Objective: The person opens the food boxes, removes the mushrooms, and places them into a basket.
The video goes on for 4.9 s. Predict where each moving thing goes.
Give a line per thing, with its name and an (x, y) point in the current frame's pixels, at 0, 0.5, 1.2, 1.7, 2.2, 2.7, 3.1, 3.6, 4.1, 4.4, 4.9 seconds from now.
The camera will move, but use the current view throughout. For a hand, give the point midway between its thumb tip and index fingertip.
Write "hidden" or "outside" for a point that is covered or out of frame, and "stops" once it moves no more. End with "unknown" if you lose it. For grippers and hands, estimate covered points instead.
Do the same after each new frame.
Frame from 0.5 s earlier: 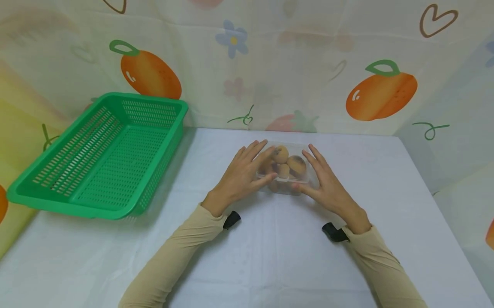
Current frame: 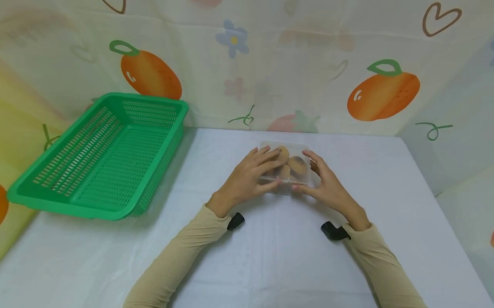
left hand: (277, 172) (277, 176) (281, 179) (281, 179) (281, 180) (275, 168) (266, 157) (259, 148) (266, 166) stops

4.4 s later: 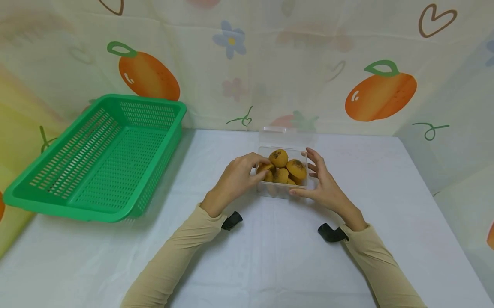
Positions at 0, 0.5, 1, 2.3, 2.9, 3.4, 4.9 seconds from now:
yellow-brown mushroom: (267, 169) (267, 171) (268, 173) (265, 169) (260, 166) (258, 169) (252, 164)
left hand: (264, 168) (264, 167) (264, 165) (261, 158) (259, 166) (254, 167) (246, 162)

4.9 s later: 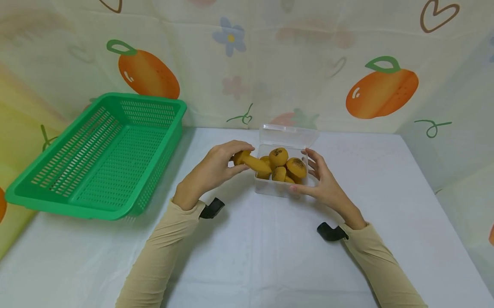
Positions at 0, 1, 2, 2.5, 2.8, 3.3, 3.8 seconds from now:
yellow-brown mushroom: (252, 162) (203, 142) (158, 142) (141, 155) (136, 158) (125, 163) (128, 171)
left hand: (246, 160) (196, 141) (151, 140) (134, 154) (128, 156) (117, 161) (125, 167)

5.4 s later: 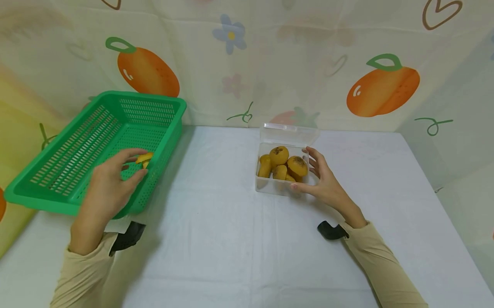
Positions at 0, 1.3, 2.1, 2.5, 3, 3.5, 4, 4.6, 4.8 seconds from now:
left hand: (144, 162) (213, 163) (250, 157) (266, 157) (275, 157) (278, 156) (275, 154) (263, 155) (260, 156)

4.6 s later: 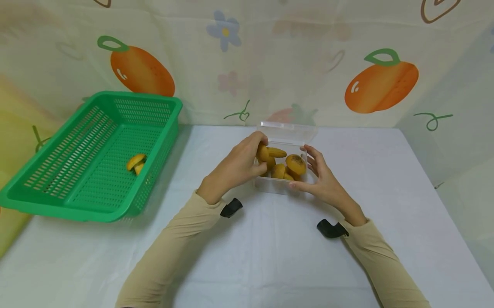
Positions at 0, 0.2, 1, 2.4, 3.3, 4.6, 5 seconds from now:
yellow-brown mushroom: (270, 153) (268, 153) (256, 159) (218, 159) (167, 155) (127, 159) (126, 169)
left hand: (260, 155) (257, 155) (249, 161) (213, 162) (163, 160) (124, 162) (128, 171)

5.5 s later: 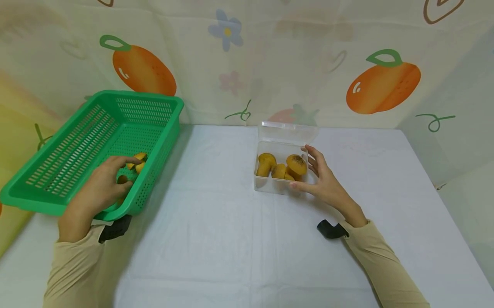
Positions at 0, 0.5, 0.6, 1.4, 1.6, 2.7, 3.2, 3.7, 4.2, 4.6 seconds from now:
yellow-brown mushroom: (127, 179) (127, 192) stops
left hand: (134, 172) (135, 165) (135, 164) (164, 168) (175, 168) (227, 164) (249, 160) (268, 162) (279, 168) (281, 170)

